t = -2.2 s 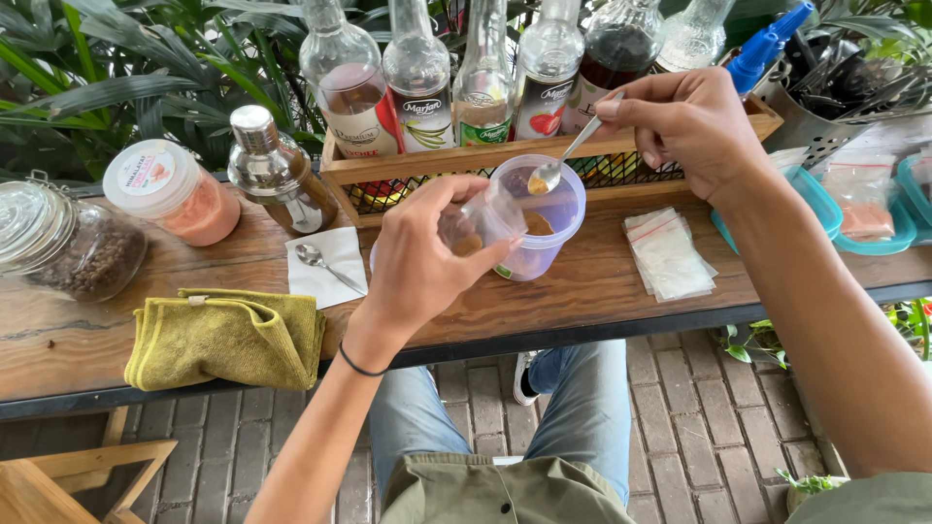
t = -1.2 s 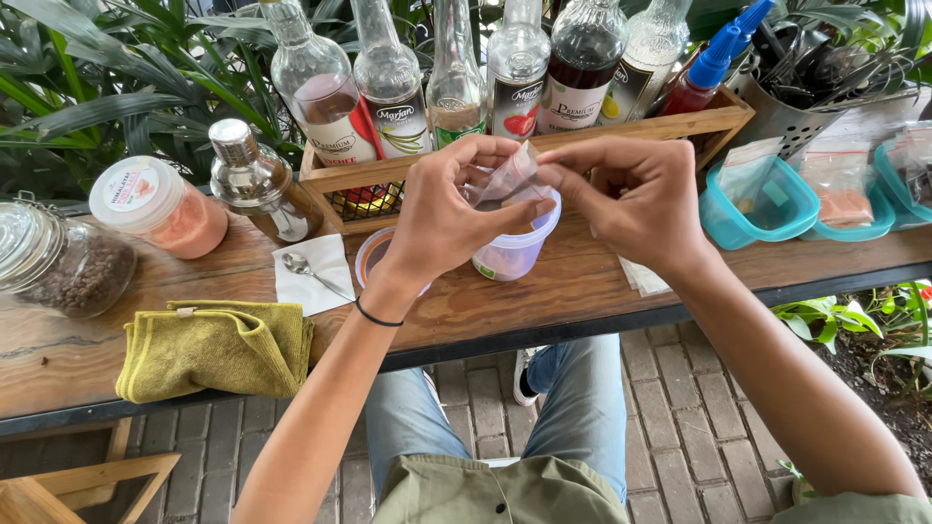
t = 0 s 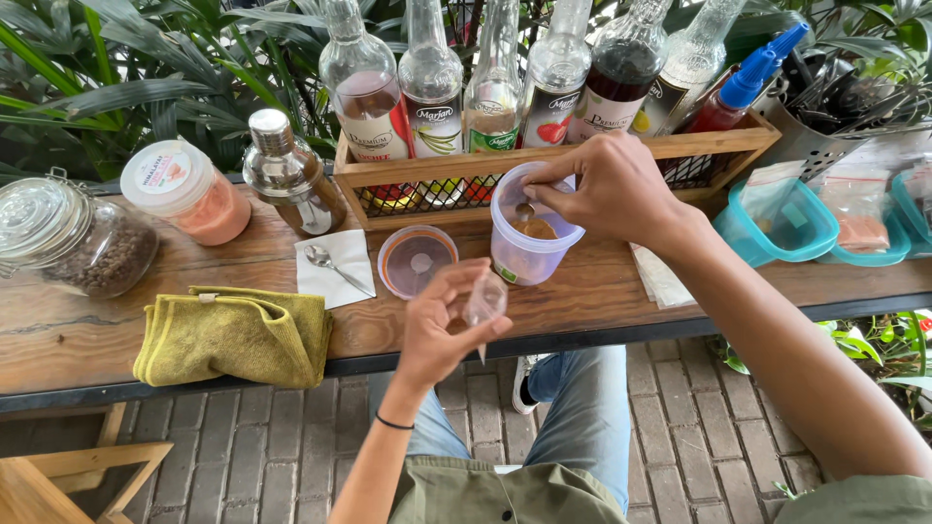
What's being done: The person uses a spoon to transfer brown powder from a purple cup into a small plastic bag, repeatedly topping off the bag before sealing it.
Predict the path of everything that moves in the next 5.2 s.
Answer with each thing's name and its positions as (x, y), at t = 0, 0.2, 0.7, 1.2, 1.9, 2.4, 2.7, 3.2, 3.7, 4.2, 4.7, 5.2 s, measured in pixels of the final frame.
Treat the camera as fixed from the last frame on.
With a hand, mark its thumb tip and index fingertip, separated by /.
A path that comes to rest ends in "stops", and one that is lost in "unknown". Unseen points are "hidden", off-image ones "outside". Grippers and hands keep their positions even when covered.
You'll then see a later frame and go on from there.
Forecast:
small metal spoon: (530, 207) (525, 211) (525, 215) (524, 219) (551, 200) (590, 152) (582, 157) (581, 149) (572, 165) (580, 148) (574, 148) (525, 218)
small zip bag with brown powder: (485, 304) (503, 322) (506, 330) (503, 328) (487, 286) (520, 211) (534, 199) (550, 180) (547, 180) (533, 189) (488, 263) (498, 328)
left hand: (508, 326)/(488, 273) (533, 346)/(511, 291) (534, 356)/(517, 301) (532, 353)/(513, 301) (518, 304)/(490, 251) (546, 239)/(520, 190) (562, 226)/(538, 173) (590, 203)/(561, 149) (579, 207)/(553, 149) (563, 220)/(535, 156) (514, 280)/(489, 223) (521, 354)/(510, 297)
right hand: (543, 189)/(528, 180) (533, 192)/(520, 186) (515, 222)/(501, 217) (523, 213)/(504, 213) (578, 166)/(570, 156) (628, 103)/(629, 118) (606, 118)/(612, 132) (592, 130)/(591, 140) (590, 164)/(592, 151) (618, 107)/(620, 107) (614, 108)/(616, 108) (524, 210)/(510, 205)

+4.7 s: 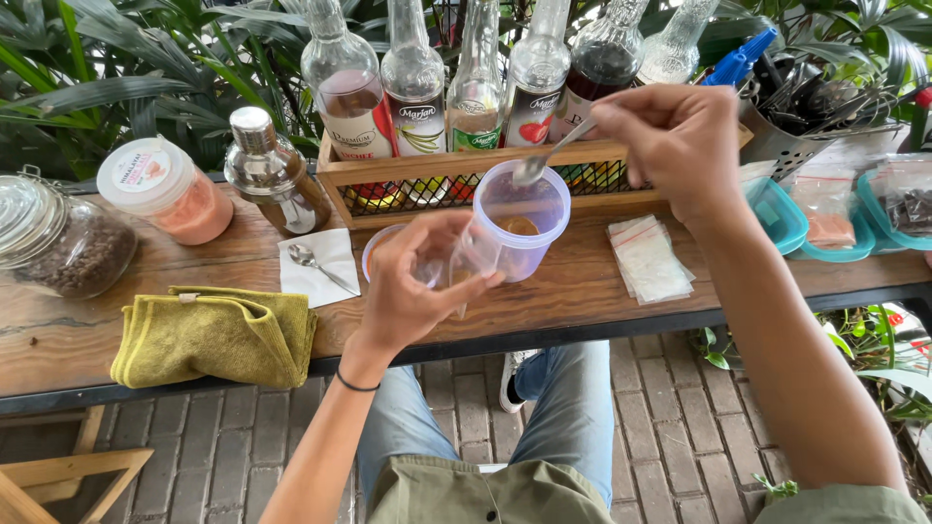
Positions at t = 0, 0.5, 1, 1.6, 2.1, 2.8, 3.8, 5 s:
small metal spoon: (555, 148) (508, 217) (512, 209) (516, 200) (554, 149) (559, 142) (546, 173) hidden
small zip bag with brown powder: (472, 261) (482, 326) (485, 326) (481, 320) (457, 243) (521, 182) (519, 187) (498, 326)
left hand: (498, 277)/(472, 222) (505, 351)/(494, 296) (510, 352)/(496, 299) (506, 343)/(489, 292) (496, 264)/(464, 213) (561, 207)/(526, 154) (552, 215)/(523, 158) (519, 343)/(498, 301)
right hand: (593, 109)/(595, 109) (507, 209)/(494, 205) (499, 221)/(486, 223) (534, 178)/(522, 174) (581, 107)/(581, 116) (587, 95)/(591, 113) (553, 178)/(554, 168) (500, 224)/(488, 226)

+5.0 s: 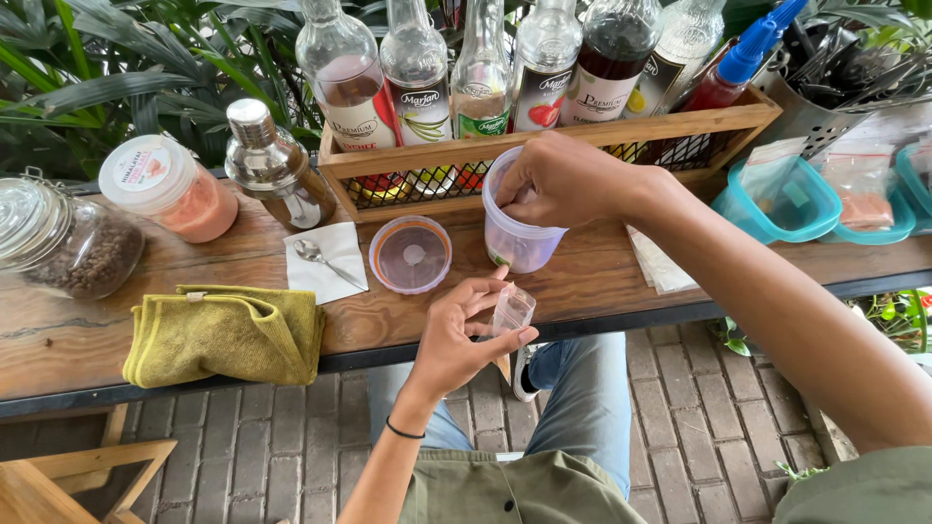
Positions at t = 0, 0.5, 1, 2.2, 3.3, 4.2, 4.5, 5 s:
small metal spoon: hidden (514, 206) (547, 168) (555, 143) (579, 133) (442, 272) (418, 272) (416, 267)
small zip bag with brown powder: (510, 319) (509, 320) (485, 293) (517, 179) (504, 203) (409, 383) (436, 406) (425, 375)
left hand: (533, 337)/(509, 293) (532, 337)/(507, 293) (514, 308)/(485, 262) (573, 198)/(534, 145) (544, 218)/(507, 167) (432, 395)/(402, 353) (451, 417)/(435, 375) (392, 349)/(426, 333)
right hand: (510, 213)/(498, 215) (519, 187)/(497, 189) (558, 118)/(565, 127) (579, 94)/(582, 104) (637, 104)/(637, 94) (480, 278)/(480, 267) (450, 279)/(454, 276) (477, 294)/(468, 281)

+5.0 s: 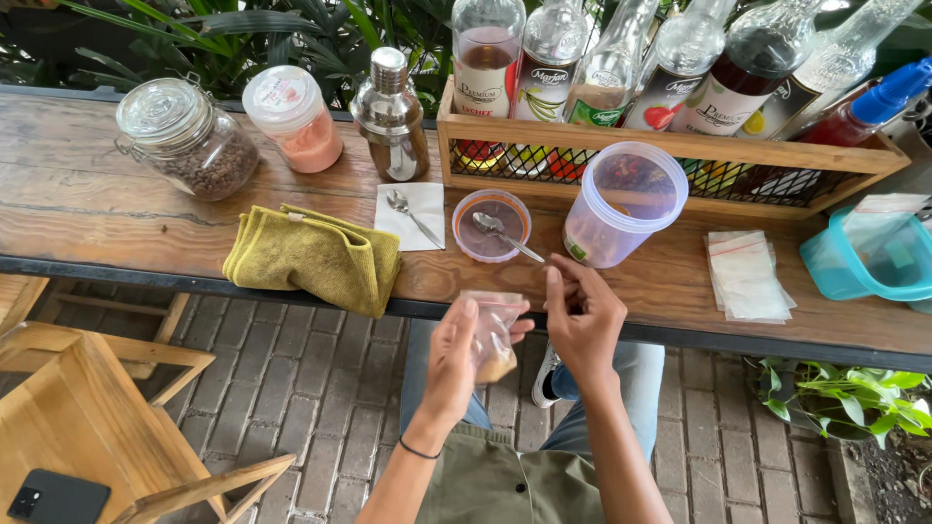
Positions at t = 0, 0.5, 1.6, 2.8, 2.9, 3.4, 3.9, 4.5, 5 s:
small zip bag with brown powder: (494, 335) (534, 284) (545, 263) (565, 302) (566, 300) (564, 305) (561, 298) (555, 304) (549, 298)
left hand: (471, 302)/(501, 297) (512, 252)/(545, 249) (526, 282)/(531, 266) (540, 286)/(543, 282) (539, 286)/(542, 281) (541, 285)/(542, 283) (532, 276)/(533, 277) (539, 281)/(538, 279) (531, 274)/(530, 276)
right hand: (558, 272)/(553, 259) (534, 319)/(532, 314) (559, 302)/(553, 292) (540, 281)/(544, 288) (538, 282)/(543, 289) (541, 286)/(544, 294) (545, 276)/(544, 275) (547, 279)/(546, 283) (550, 276)/(548, 270)

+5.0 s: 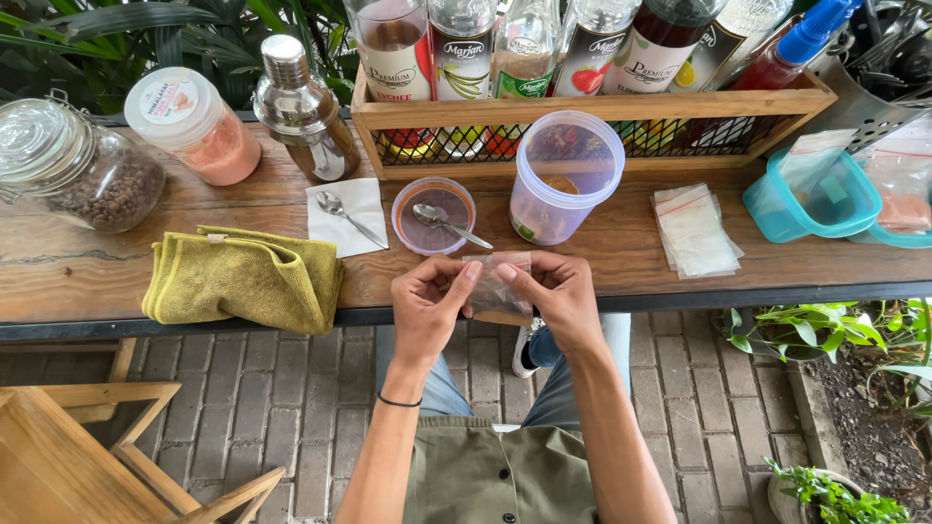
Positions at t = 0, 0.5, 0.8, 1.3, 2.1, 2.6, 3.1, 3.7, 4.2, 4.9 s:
small zip bag with brown powder: (498, 288) (499, 293) (501, 296) (495, 288) (492, 295) (496, 293) (635, 279) (836, 166) (822, 168) (822, 168)
left hand: (476, 266)/(476, 268) (488, 272)/(484, 270) (488, 272)/(482, 286) (480, 268)/(472, 291) (491, 274)/(489, 278) (486, 279)/(486, 282) (495, 295)/(501, 278) (493, 293)/(500, 282) (496, 291)/(501, 281) (484, 298)/(486, 284)
right hand: (496, 266)/(493, 259) (497, 270)/(502, 279) (499, 271)/(502, 278) (509, 267)/(504, 261) (494, 272)/(492, 266) (495, 283)/(496, 270) (634, 290)/(623, 265) (843, 175)/(843, 171) (915, 163)/(870, 159) (510, 277)/(507, 252)

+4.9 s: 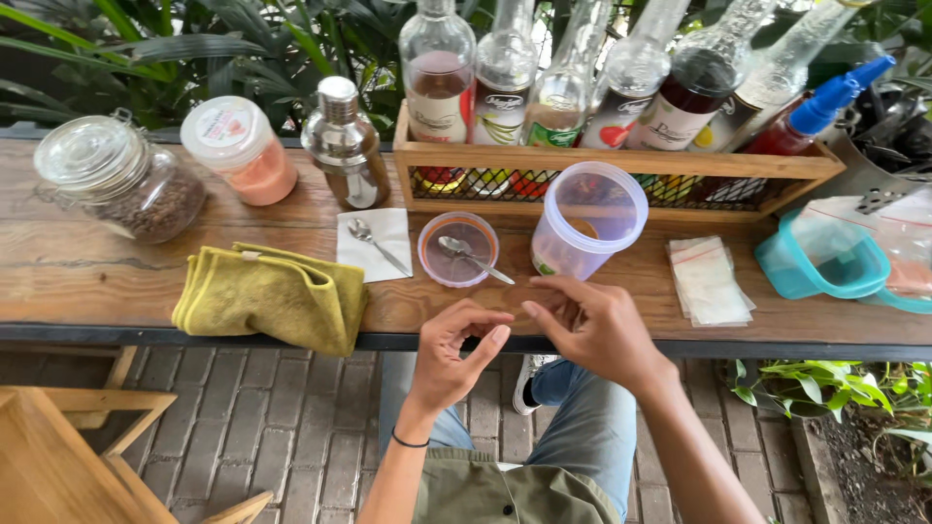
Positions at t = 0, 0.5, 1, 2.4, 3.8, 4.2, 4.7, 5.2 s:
empty clear zip bag: hidden hidden hidden (706, 276) (624, 362) (526, 364) (526, 343) (521, 359)
left hand: (508, 329)/(511, 315) (507, 328)/(510, 318) (507, 328)/(515, 322) (671, 290)/(720, 232) (611, 324)/(628, 316) (548, 358)/(563, 330) (529, 339)/(533, 332) (553, 381)/(539, 316)
right hand: (533, 311)/(531, 287) (493, 282)/(499, 284) (595, 280)/(596, 273) (718, 278)/(716, 276) (648, 328)/(649, 324) (560, 344)/(557, 334) (569, 338)/(554, 333) (553, 357)/(553, 353)

